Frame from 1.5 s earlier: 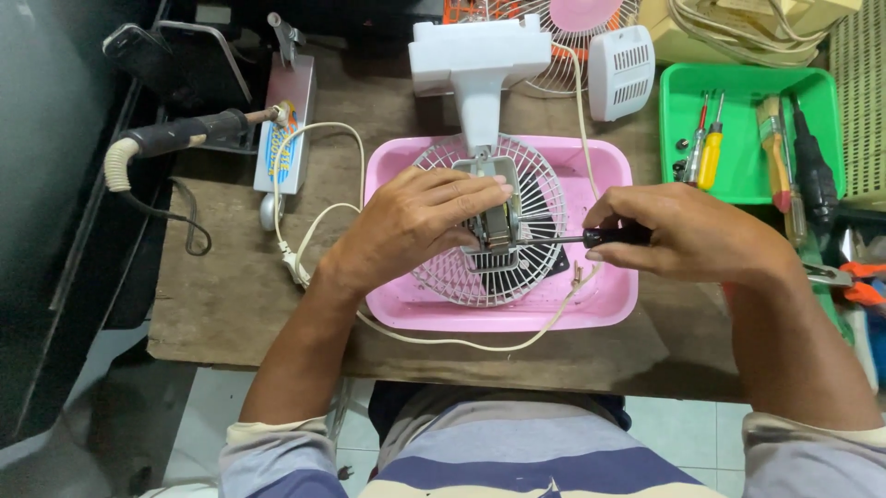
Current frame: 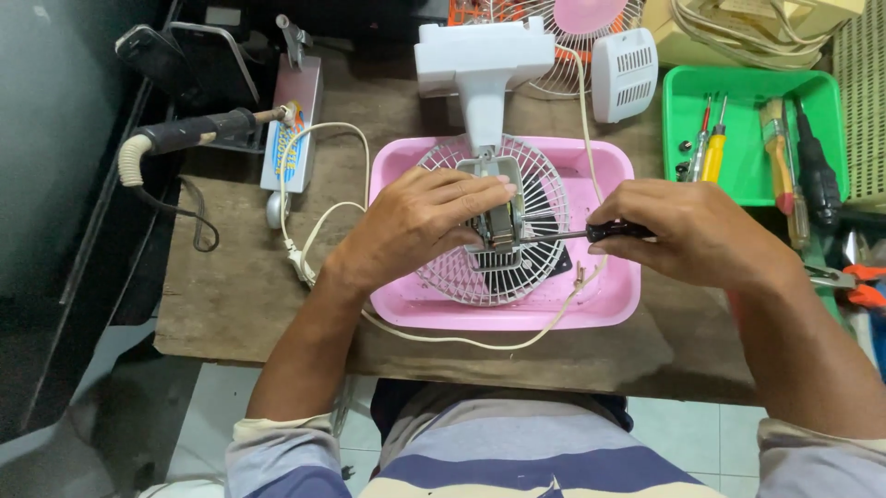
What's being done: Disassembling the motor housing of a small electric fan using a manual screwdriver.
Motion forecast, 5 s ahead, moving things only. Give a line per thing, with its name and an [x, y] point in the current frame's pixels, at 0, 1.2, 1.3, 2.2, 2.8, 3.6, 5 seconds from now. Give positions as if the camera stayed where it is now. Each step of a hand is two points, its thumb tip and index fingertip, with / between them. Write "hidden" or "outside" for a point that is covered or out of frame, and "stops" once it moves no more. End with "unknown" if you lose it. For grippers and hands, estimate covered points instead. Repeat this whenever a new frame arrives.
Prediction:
black-handled screwdriver: [598, 232] [596, 231] [596, 233] [604, 192] [597, 191] [592, 186] [577, 185]
right hand: [601, 248]/[594, 224] [593, 252]/[586, 228] [592, 252]/[585, 228] [603, 213]/[600, 186] [595, 209]/[590, 184] [582, 206]/[572, 184] [576, 195]/[563, 181]

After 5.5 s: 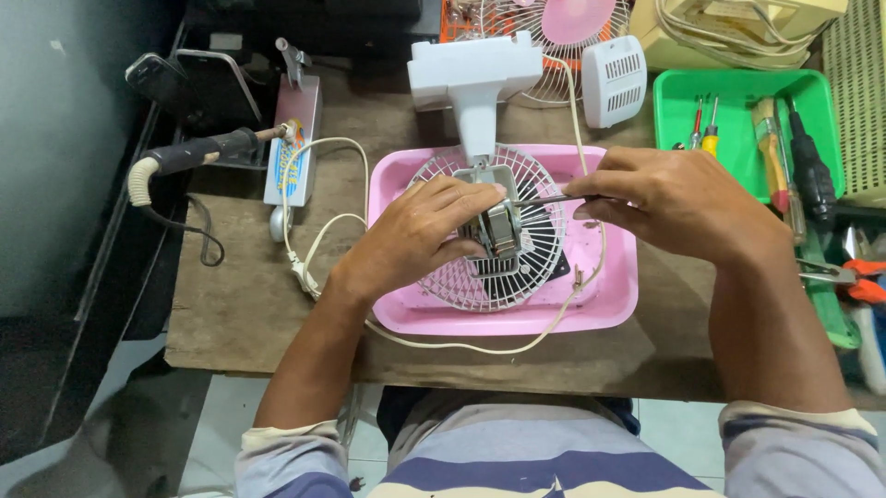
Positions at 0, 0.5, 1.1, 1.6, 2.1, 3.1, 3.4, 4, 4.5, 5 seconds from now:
black-handled screwdriver: [581, 196] [603, 231] [589, 232] [588, 236] [589, 236] [577, 236] [581, 232] [612, 200] [584, 203] [585, 200]
left hand: [486, 255]/[500, 196] [487, 255]/[499, 196] [486, 254]/[498, 196] [486, 254]/[500, 196] [487, 254]/[499, 195] [488, 252]/[500, 196] [488, 253]/[500, 196] [493, 282]/[500, 195] [515, 283]/[510, 195] [514, 269]/[508, 196]
right hand: [585, 212]/[564, 194] [604, 245]/[576, 229] [592, 244]/[567, 232] [592, 251]/[564, 237] [598, 251]/[568, 237] [585, 246]/[561, 232] [585, 243]/[563, 232] [610, 219]/[585, 195] [578, 218]/[553, 196] [582, 212]/[555, 194]

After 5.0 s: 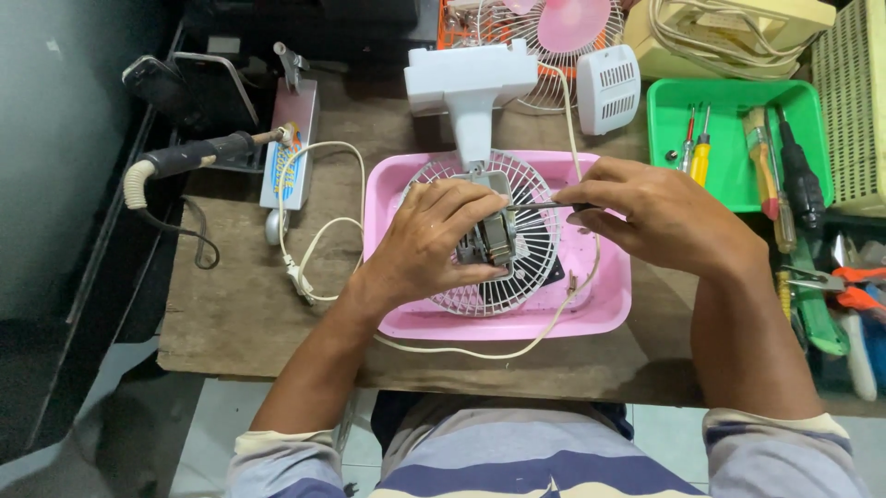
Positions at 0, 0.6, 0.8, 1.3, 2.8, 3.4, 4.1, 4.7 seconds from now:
left hand: [508, 274]/[503, 202] [507, 288]/[503, 199] [508, 292]/[495, 191] [504, 290]/[495, 204] [505, 279]/[483, 203] [497, 271]/[466, 212] [531, 268]/[469, 216] [519, 251]/[474, 217]

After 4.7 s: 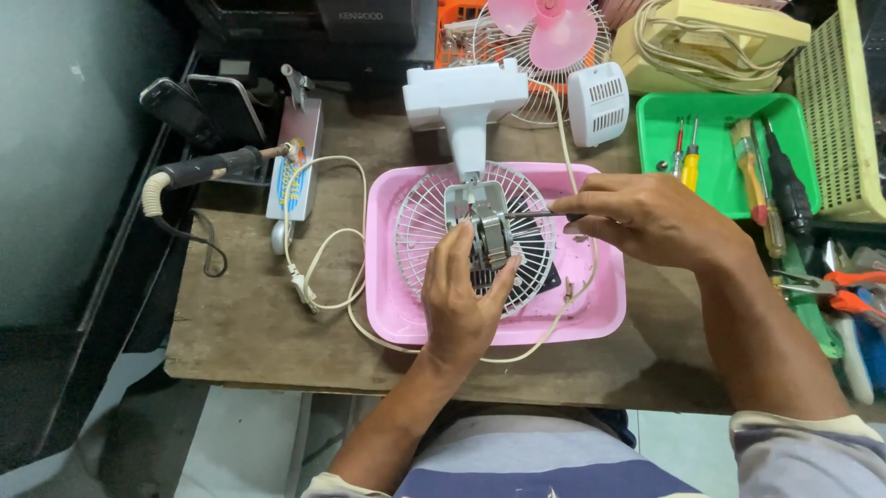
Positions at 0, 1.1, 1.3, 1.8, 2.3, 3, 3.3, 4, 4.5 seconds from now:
black-handled screwdriver: [573, 216] [612, 228] [600, 243] [579, 250] [579, 251] [576, 252] [575, 254] [581, 245] [577, 242]
left hand: [515, 259]/[471, 226] [509, 273]/[467, 232] [503, 281]/[474, 263] [491, 274]/[478, 266] [485, 275]/[480, 266] [486, 275]/[480, 265] [488, 278]/[481, 266] [500, 280]/[475, 259] [473, 265]/[503, 208]
right hand: [576, 230]/[549, 210] [615, 247]/[586, 225] [605, 257]/[574, 240] [584, 259]/[556, 244] [581, 262]/[554, 247] [587, 261]/[554, 251] [584, 263]/[556, 251] [572, 264]/[562, 237] [577, 255]/[570, 236]

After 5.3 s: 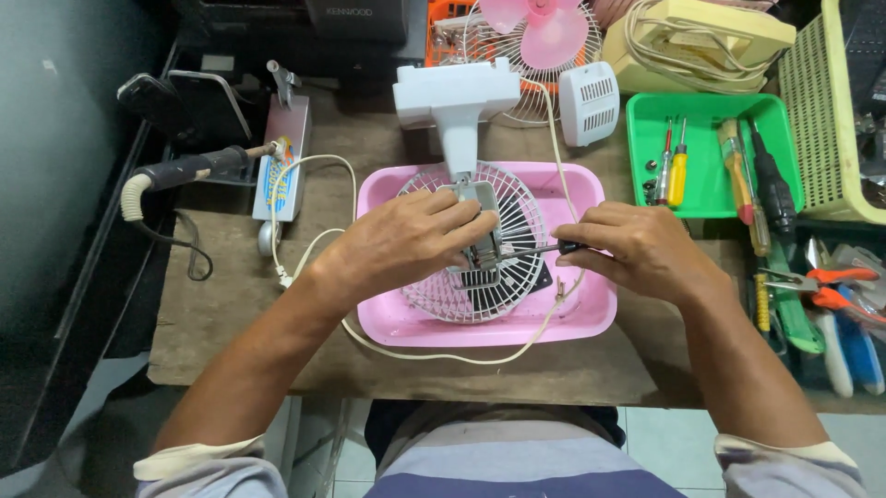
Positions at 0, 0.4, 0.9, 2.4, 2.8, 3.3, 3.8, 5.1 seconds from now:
black-handled screwdriver: [569, 246] [568, 246] [581, 242] [620, 224] [618, 224] [619, 224] [618, 224] hidden
left hand: [462, 265]/[489, 221] [465, 264]/[488, 223] [453, 268]/[489, 222] [503, 297]/[483, 203] [502, 280]/[484, 204] [493, 273]/[480, 202] [493, 271]/[483, 205] [497, 284]/[481, 214]
right hand: [566, 256]/[555, 239] [562, 261]/[554, 241] [579, 261]/[568, 239] [610, 231]/[624, 212] [611, 232]/[623, 217] [609, 232]/[623, 218] [610, 231]/[621, 216] [581, 232]/[583, 214]

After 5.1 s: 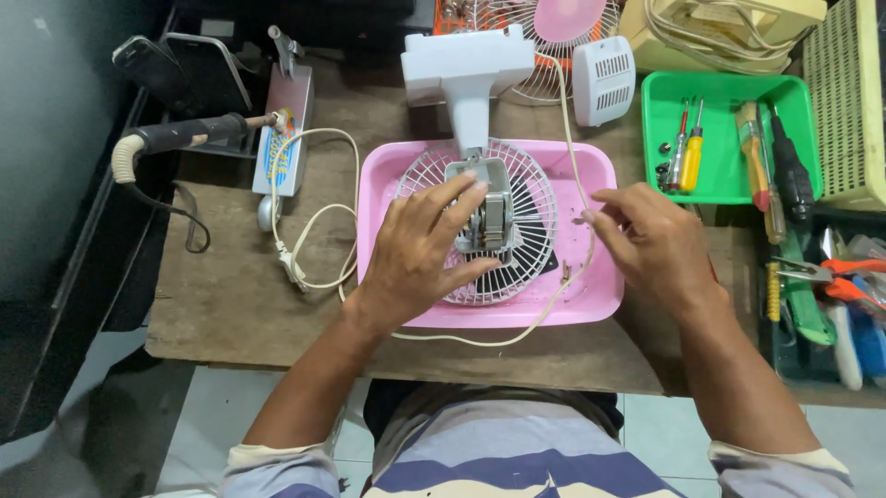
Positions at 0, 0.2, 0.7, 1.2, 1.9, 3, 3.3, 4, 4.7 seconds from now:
black-handled screwdriver: hidden hidden hidden [632, 228] [636, 222] [584, 246] stops
left hand: [501, 263]/[488, 189] [492, 264]/[457, 217] [491, 254]/[472, 244] [504, 260]/[464, 241] [509, 249]/[472, 234] [504, 253]/[470, 242] [504, 254]/[470, 245] [501, 254]/[472, 246] [499, 252]/[474, 257]
right hand: [591, 213]/[593, 195] [541, 232]/[534, 209] [526, 214]/[520, 209] [641, 228]/[649, 221] [642, 237]/[649, 235] [605, 262]/[597, 238] [602, 262]/[594, 238] [591, 263]/[581, 235] [581, 257]/[580, 242]

